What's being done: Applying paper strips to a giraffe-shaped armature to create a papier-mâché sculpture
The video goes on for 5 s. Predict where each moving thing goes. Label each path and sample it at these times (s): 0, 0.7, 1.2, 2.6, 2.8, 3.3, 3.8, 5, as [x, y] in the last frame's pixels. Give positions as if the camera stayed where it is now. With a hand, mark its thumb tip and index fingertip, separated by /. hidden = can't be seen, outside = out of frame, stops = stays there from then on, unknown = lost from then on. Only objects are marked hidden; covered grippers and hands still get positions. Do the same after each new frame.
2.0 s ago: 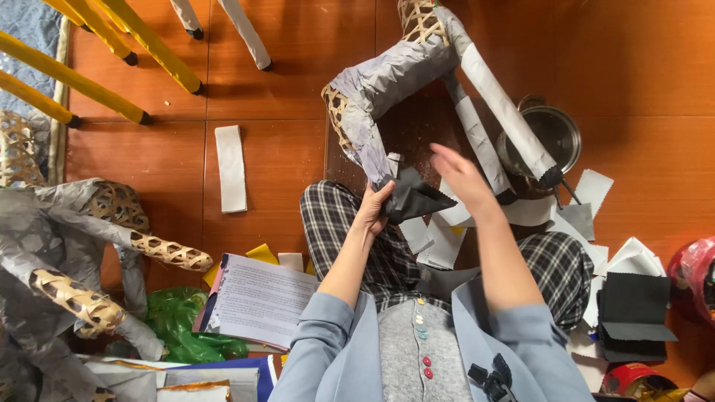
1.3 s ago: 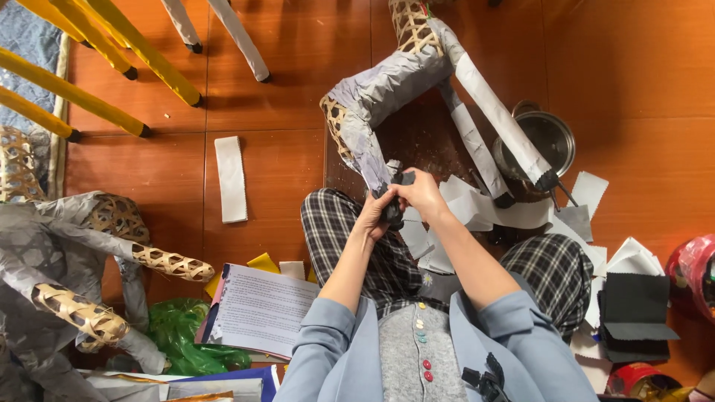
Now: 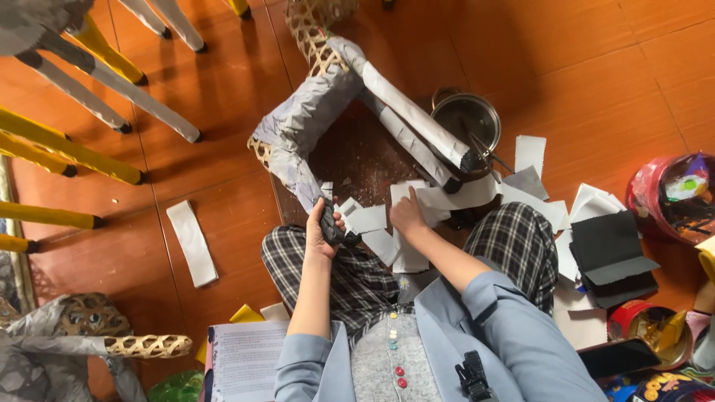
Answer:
woven bamboo animal armature partly covered in paper: [313, 108] [312, 108] [312, 108] [301, 113] [296, 116] [294, 118] [308, 112] [310, 112]
black paper piece: [333, 227] [332, 226] [333, 226] [338, 226] [340, 239] [333, 243] [349, 239] [359, 235]
long white paper strip with zigzag edge: [452, 197] [460, 195] [442, 173] [375, 229] [347, 232] [358, 232] [359, 205] [366, 209]
left hand: [321, 199]/[335, 197] [322, 199]/[334, 197] [323, 198]/[335, 195] [315, 202]/[334, 208] [312, 208]/[328, 211] [313, 217]/[318, 221] [321, 224]/[321, 229] [347, 212]/[326, 211]
right hand: [394, 214]/[398, 217] [413, 217]/[413, 220] [455, 178]/[454, 172] [330, 209]/[314, 201] [319, 227]/[302, 223] [329, 240]/[304, 224] [352, 216]/[358, 217] [358, 210]/[359, 216]

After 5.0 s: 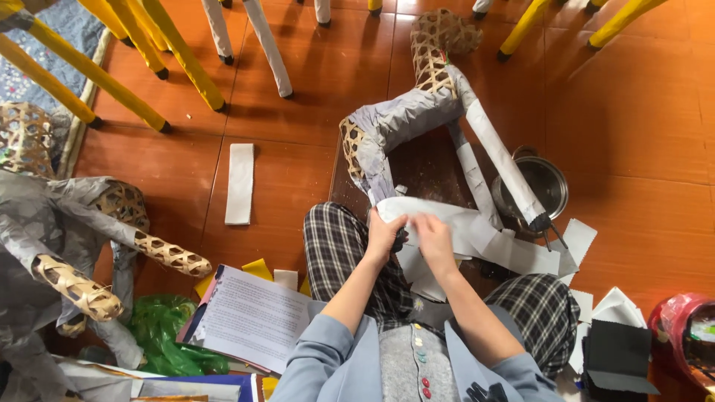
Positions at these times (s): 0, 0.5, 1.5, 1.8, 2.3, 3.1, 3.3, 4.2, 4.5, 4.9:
woven bamboo animal armature partly covered in paper: [409, 115] [409, 114] [406, 122] [401, 121] [397, 121] [401, 121] [405, 121] [402, 120] [393, 123] [393, 125]
black paper piece: [400, 239] [399, 242] [392, 245] [390, 247] [388, 250] [396, 247] [394, 249] [390, 252] stops
long white paper strip with zigzag edge: [436, 216] [387, 217] [363, 221] [314, 180] [429, 192] [379, 212] [369, 207] [320, 188] [410, 159] [389, 203]
left hand: [401, 214]/[378, 205] [404, 221]/[376, 212] [367, 232]/[369, 234] [347, 181]/[330, 186] [392, 209]/[360, 202] [415, 218]/[379, 196] [391, 218]/[353, 196] [331, 189]/[325, 185] [420, 201]/[430, 174] [393, 208]/[363, 200]
right hand: [415, 216]/[411, 221] [380, 211]/[386, 214] [366, 213]/[377, 204] [363, 227]/[391, 187] [402, 206]/[403, 218] [371, 204]/[373, 210] [367, 200]/[371, 204] [364, 199]/[390, 178] [372, 201]/[398, 189] [387, 192]/[390, 205]

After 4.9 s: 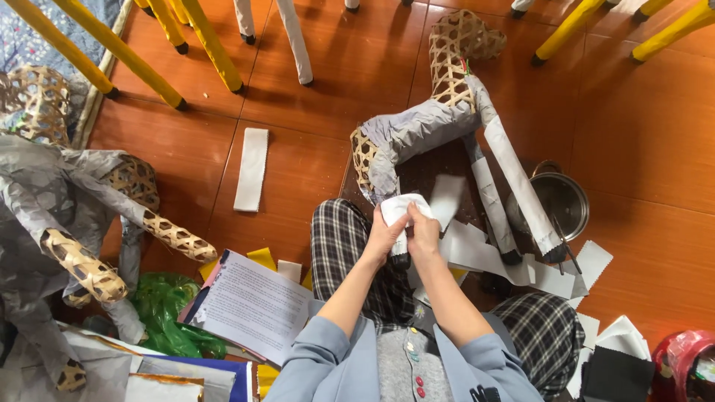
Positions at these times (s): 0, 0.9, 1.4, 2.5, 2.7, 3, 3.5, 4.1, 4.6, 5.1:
long white paper strip with zigzag edge: [407, 209] [393, 214] [342, 174] [435, 187] [439, 182] [440, 181] [394, 196] [399, 220] [395, 216] [400, 212]
left hand: [411, 214]/[380, 202] [421, 219]/[387, 191] [356, 167]/[334, 146] [407, 205]/[405, 205] [410, 206]/[406, 206] [417, 207]/[407, 206] [414, 204]/[400, 200] [421, 216]/[413, 208] [356, 167]/[361, 170] [383, 155]/[365, 144]
right hand: [407, 198]/[408, 211] [389, 184]/[384, 198] [389, 191]/[396, 187] [465, 198]/[468, 198] [389, 247]/[416, 225] [397, 242]/[421, 223] [378, 202]/[398, 184] [371, 184]/[390, 176] [381, 184]/[385, 180] [392, 205]/[395, 200]

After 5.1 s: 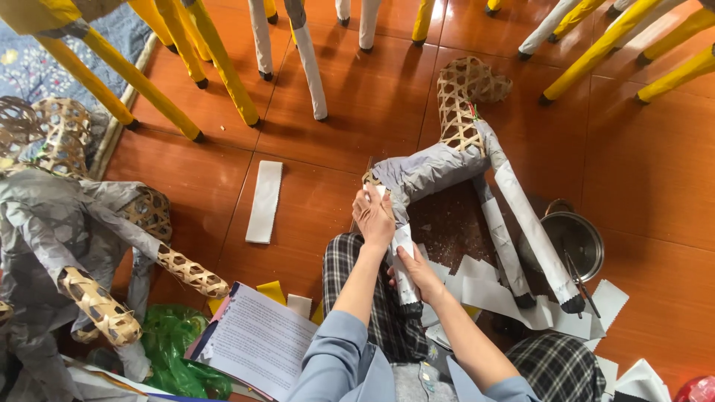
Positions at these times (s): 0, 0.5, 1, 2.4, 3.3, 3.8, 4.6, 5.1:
woven bamboo animal armature partly covered in paper: [433, 170] [434, 169] [434, 170] [432, 89] [366, 148] [358, 151] stops
black paper piece: [411, 309] [412, 305] [410, 306] [450, 331] [414, 318] [400, 312] stops
long white paper strip with zigzag edge: [402, 248] [403, 242] [402, 246] [464, 216] [401, 217] [396, 236] stops
folded white paper strip: hidden hidden hidden hidden hidden [460, 305] [501, 337] [533, 366]
left hand: [387, 195]/[369, 183] [378, 204]/[380, 189] [381, 200]/[382, 194] [398, 274]/[370, 220] [351, 287]/[321, 246] [332, 285]/[342, 278] [504, 314]/[515, 292] [551, 339]/[548, 326]
right hand: [395, 245]/[398, 238] [395, 244]/[400, 236] [396, 243]/[397, 236] [466, 287]/[451, 232] [395, 283]/[412, 240] [444, 275]/[447, 269] [513, 318]/[502, 313] [573, 350]/[570, 350]

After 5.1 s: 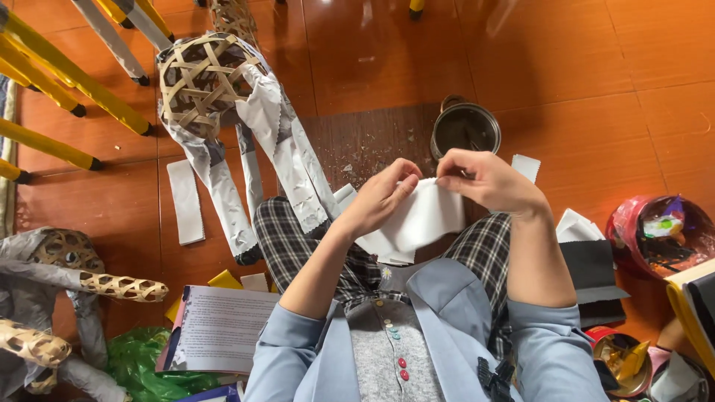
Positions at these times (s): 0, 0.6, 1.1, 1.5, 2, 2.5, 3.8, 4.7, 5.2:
folded white paper strip: [422, 214] [452, 194] [447, 186] [423, 176] [403, 177] [411, 196] [378, 241] [369, 177] [373, 186]
left hand: [416, 178]/[420, 173] [395, 171]/[411, 176] [420, 176]/[421, 179] [425, 156]/[421, 160] [418, 155]/[416, 155] [400, 178]/[401, 178] [384, 234]/[380, 224] [375, 216]/[370, 208] [372, 222]/[359, 209]
right hand: [440, 181]/[437, 182] [458, 163]/[456, 162] [475, 149]/[475, 145] [453, 149]/[443, 129] [414, 144]/[403, 145] [403, 169]/[404, 176] [325, 294]/[327, 299] [439, 154]/[444, 144] [473, 193]/[477, 180]

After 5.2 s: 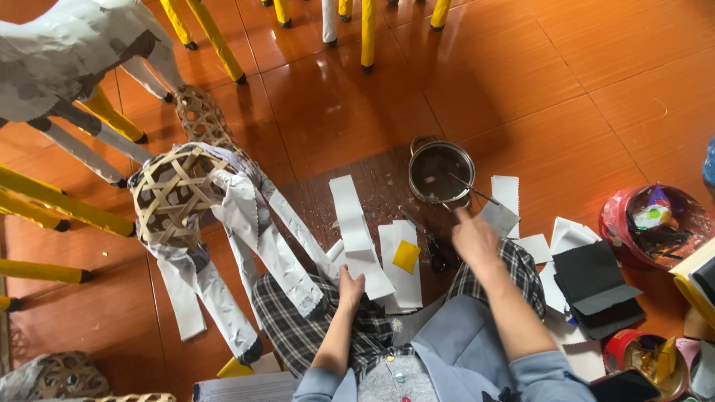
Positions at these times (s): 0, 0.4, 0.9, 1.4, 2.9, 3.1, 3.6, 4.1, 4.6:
thin glue brush: [445, 201] [419, 234] [364, 232] [356, 245] [341, 205] [342, 198] [342, 194] [389, 199] [451, 207]
left hand: [365, 274]/[350, 263] [363, 275]/[359, 271] [375, 282]/[364, 273] [377, 278]/[369, 277] [366, 278]/[365, 280] [365, 281]/[365, 281] [364, 283]/[364, 282] [370, 284]/[368, 286] [374, 246]/[364, 235]
right hand: [454, 231]/[455, 216] [428, 234]/[420, 231] [391, 241]/[382, 233] [384, 260]/[384, 256] [361, 230]/[358, 219] [364, 223]/[355, 209] [359, 220]/[353, 208] [380, 217]/[381, 205] [441, 224]/[425, 230]

